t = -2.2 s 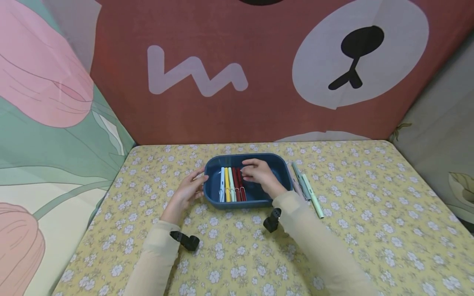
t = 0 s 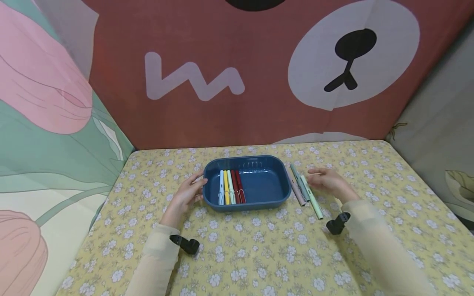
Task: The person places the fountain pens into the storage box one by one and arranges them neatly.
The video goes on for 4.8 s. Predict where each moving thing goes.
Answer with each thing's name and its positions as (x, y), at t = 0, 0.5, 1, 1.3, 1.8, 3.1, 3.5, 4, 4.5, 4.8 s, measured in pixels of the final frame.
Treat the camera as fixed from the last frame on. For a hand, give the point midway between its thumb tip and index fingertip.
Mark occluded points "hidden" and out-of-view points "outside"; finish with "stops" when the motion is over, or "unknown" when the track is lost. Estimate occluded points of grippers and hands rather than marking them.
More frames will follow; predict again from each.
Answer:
pale mint fountain pen: (312, 197) (312, 197) (312, 197) (311, 197) (312, 195) (306, 169) (293, 161) (273, 165) (259, 173) (252, 177)
right hand: (310, 175) (309, 180) (309, 184) (308, 185) (308, 186) (306, 158) (294, 151) (274, 154) (259, 163) (253, 167)

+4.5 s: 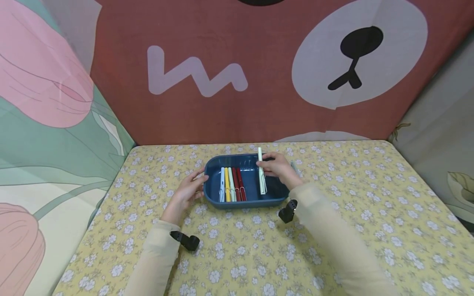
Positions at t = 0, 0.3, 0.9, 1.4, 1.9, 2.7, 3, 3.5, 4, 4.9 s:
pale mint fountain pen: (261, 171) (254, 175) (249, 179) (248, 182) stops
right hand: (261, 161) (254, 165) (249, 173) (248, 177) (248, 179) (246, 180) (246, 180) (246, 181) (246, 180) (272, 162)

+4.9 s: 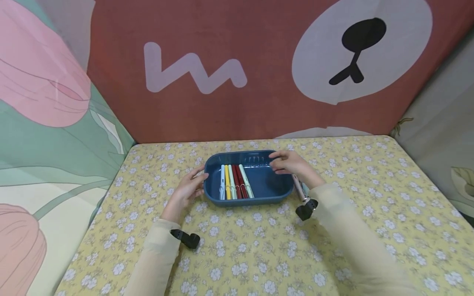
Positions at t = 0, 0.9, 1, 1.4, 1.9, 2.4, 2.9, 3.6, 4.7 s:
gray-green fountain pen: (304, 187) (304, 187) (304, 187) (304, 187) (304, 187) (304, 187) (300, 179) (304, 176) (308, 164)
right hand: (272, 160) (301, 163) (302, 164) (303, 168) (303, 171) (302, 173) (301, 173) (304, 171) (311, 157)

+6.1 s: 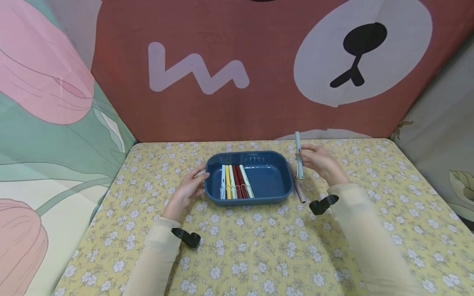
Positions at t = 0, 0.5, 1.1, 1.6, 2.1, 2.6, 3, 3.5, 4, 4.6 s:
gray-green fountain pen: (298, 155) (287, 155) (272, 160) (265, 165) (259, 170) (255, 174) (253, 176) (252, 178) stops
right hand: (300, 149) (288, 150) (274, 155) (266, 161) (261, 165) (257, 170) (255, 173) (253, 175) stops

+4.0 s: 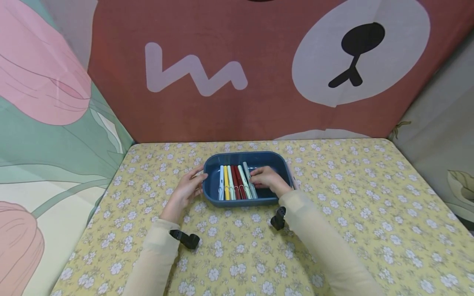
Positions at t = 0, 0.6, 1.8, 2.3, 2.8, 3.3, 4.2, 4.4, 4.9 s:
right hand: (251, 177) (250, 179) (251, 176) (257, 165) (273, 154) (290, 155) (296, 166) stops

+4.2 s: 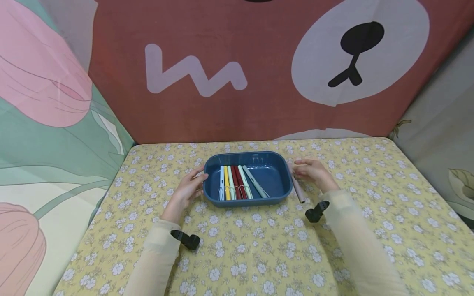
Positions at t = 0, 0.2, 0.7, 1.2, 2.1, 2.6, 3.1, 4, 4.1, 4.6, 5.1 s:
pink fountain pen: (295, 183) (295, 183) (295, 183) (296, 182) (299, 181) (299, 178) (299, 178) (302, 167) (303, 164) (299, 154) (282, 161)
right hand: (296, 166) (296, 167) (295, 170) (294, 171) (296, 171) (299, 169) (300, 169) (304, 158) (304, 156) (302, 147) (285, 152)

